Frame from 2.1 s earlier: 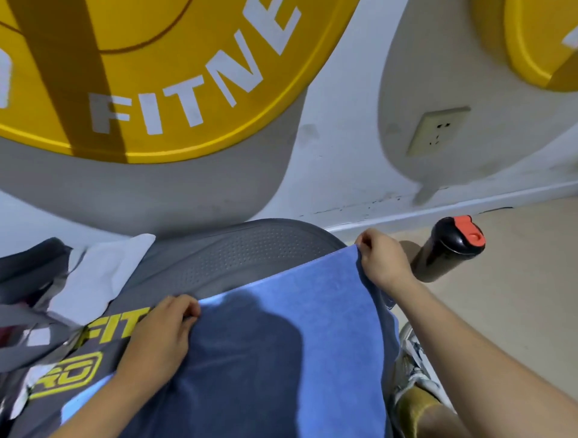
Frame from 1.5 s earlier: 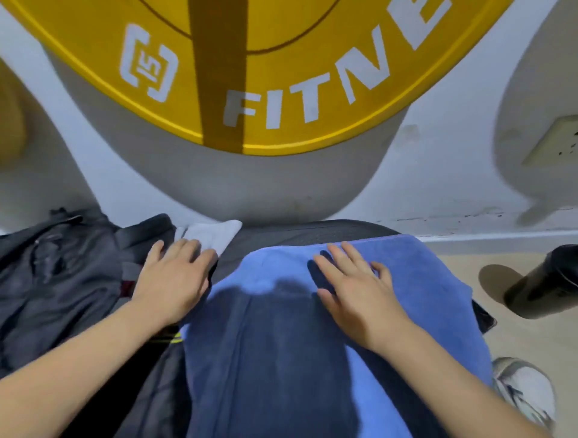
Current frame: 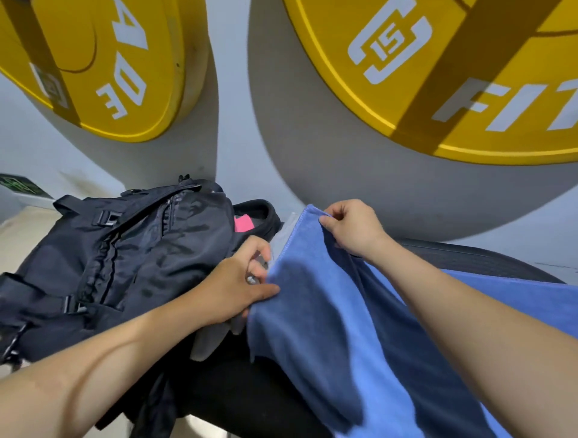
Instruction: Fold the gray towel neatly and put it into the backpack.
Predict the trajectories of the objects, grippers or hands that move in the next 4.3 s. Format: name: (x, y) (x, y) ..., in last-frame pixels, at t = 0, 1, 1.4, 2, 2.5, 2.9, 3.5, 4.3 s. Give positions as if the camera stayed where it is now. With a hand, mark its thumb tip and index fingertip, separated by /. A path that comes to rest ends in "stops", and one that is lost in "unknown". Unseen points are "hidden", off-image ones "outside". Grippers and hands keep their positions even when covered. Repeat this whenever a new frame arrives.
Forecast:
blue towel: (370, 334) (346, 330) (373, 342) (373, 342) (372, 344) (377, 345) (395, 361) (485, 421)
left hand: (277, 286)/(269, 265) (204, 357)/(258, 286) (237, 352)/(266, 287) outside outside outside outside unknown
right hand: (325, 216)/(331, 231) (285, 213)/(286, 222) (294, 239)/(293, 201) outside outside outside outside outside

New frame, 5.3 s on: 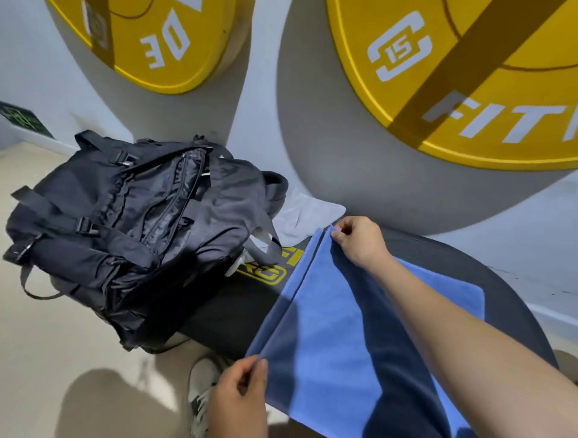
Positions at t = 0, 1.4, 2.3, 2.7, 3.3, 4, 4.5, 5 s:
blue towel: (361, 343) (466, 342) (387, 353) (389, 351) (388, 344) (389, 335) (399, 355) (403, 364)
left hand: (265, 363)/(265, 361) (229, 270)/(236, 307) (343, 253)/(335, 252) (339, 258)/(338, 255) (348, 250)/(339, 250) (336, 230)/(326, 239) (297, 338)/(285, 348) (310, 426)/(295, 402)

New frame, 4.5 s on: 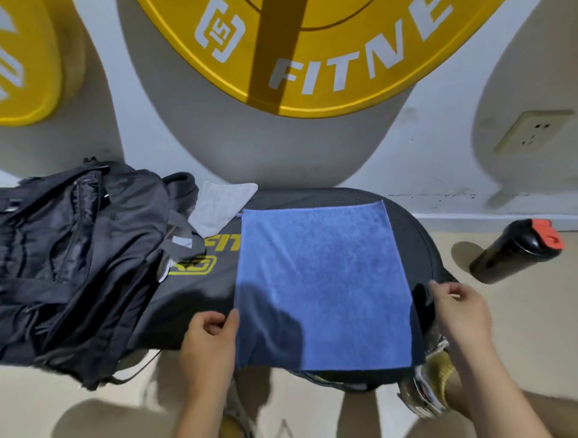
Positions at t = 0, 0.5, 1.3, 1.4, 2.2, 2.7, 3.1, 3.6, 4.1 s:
blue towel: (321, 289) (321, 293) (322, 295) (322, 296) (323, 292) (316, 257) (311, 260) stops
left hand: (234, 309)/(225, 320) (260, 372)/(244, 359) (230, 368)/(239, 353) (242, 384)/(244, 353) (228, 349)/(228, 352) (240, 222)/(241, 231) (241, 223)/(240, 233) (265, 231)/(265, 214) (266, 262)/(260, 248)
right hand: (430, 278)/(434, 297) (409, 353)/(421, 353) (426, 346)/(421, 346) (419, 361)/(412, 349) (445, 329)/(429, 328) (389, 209)/(385, 218) (386, 216)/(386, 221) (349, 217)/(355, 196) (360, 234)/(367, 213)

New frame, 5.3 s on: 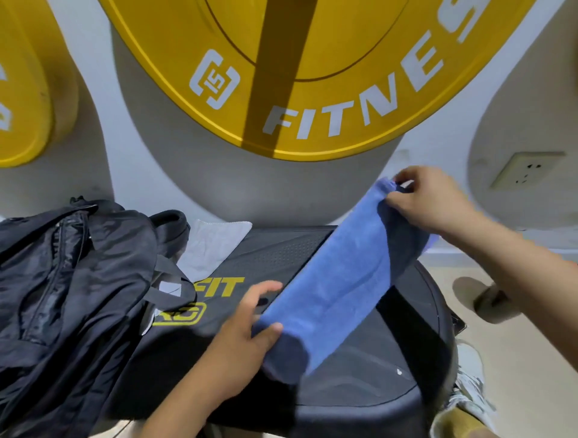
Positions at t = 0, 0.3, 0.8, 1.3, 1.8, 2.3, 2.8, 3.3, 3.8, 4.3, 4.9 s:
blue towel: (341, 280) (317, 325) (314, 325) (310, 311) (314, 342) (326, 408) (317, 370) (318, 367) (328, 374) (327, 374) (310, 365)
left hand: (279, 323)/(288, 290) (284, 373)/(283, 340) (294, 389)/(295, 375) (285, 380)/(288, 359) (295, 421)/(318, 374) (303, 433)/(279, 435) (281, 345)/(274, 360) (283, 337)/(272, 350) (324, 332)/(322, 307) (321, 336)/(311, 323) (288, 323)/(285, 308)
right hand: (388, 192)/(388, 194) (295, 228)/(303, 202) (299, 298)/(298, 265) (333, 404)/(311, 367) (348, 435)/(338, 421) outside (343, 328)/(346, 337) (341, 316)/(339, 318) (337, 319)/(339, 317) (351, 373)/(365, 389) (338, 343)/(358, 356)

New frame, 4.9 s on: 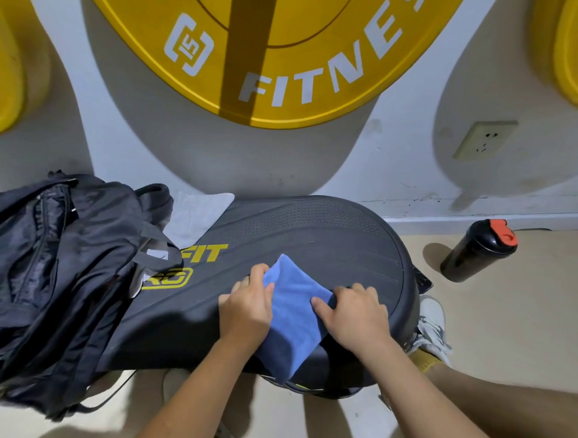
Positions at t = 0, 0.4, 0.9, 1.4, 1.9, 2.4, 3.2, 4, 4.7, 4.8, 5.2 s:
blue towel: (289, 316) (289, 330) (287, 322) (289, 317) (277, 308) (286, 328) (288, 318) (297, 284) (244, 394) (234, 419) outside
left hand: (269, 280)/(266, 268) (294, 296)/(297, 282) (281, 293)/(273, 274) (294, 289)/(288, 271) (279, 340)/(288, 312) (262, 362)/(262, 338) (275, 334)/(288, 308) (282, 301)/(274, 284) (236, 385)/(224, 253) (218, 395)/(218, 262) outside/(158, 396)
right hand: (314, 294)/(331, 306) (306, 308)/(301, 296) (303, 309)/(306, 297) (302, 310)/(315, 304) (299, 335)/(295, 278) (312, 343)/(311, 334) (297, 303)/(314, 294) (307, 305)/(338, 269) (271, 376)/(244, 294) (260, 409)/(215, 329) outside/(168, 395)

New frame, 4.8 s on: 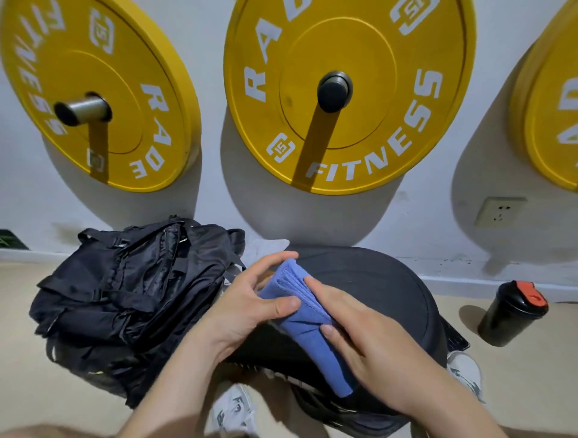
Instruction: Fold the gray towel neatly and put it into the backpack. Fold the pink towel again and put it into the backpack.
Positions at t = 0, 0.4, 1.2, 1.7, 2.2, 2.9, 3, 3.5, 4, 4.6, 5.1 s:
blue towel: (307, 325) (289, 334) (208, 422) (156, 336) (178, 243) (190, 250) (169, 245) (139, 259) (140, 259) hidden hidden
black backpack: (131, 303) (131, 303) (131, 303) (131, 303) (159, 302) (170, 304) (173, 306) (190, 287) (197, 293) (187, 298) (169, 302)
left hand: (302, 307)/(300, 257) (287, 308)/(283, 294) (199, 318)/(216, 329) (157, 247)/(113, 289) (149, 273)/(150, 272) (87, 233)/(97, 231) (94, 245)/(96, 229) (90, 248)/(93, 223) (92, 261)/(85, 241) (155, 273)/(145, 242) (165, 275)/(180, 254)
right hand: (319, 324)/(306, 272) (295, 339)/(292, 285) (199, 421)/(198, 355) (137, 369)/(143, 302) (181, 235)/(193, 239) (187, 245)/(198, 239) (168, 240)/(179, 231) (144, 253)/(151, 249) (147, 260)/(142, 255) (210, 237)/(229, 228) (189, 211)/(194, 213)

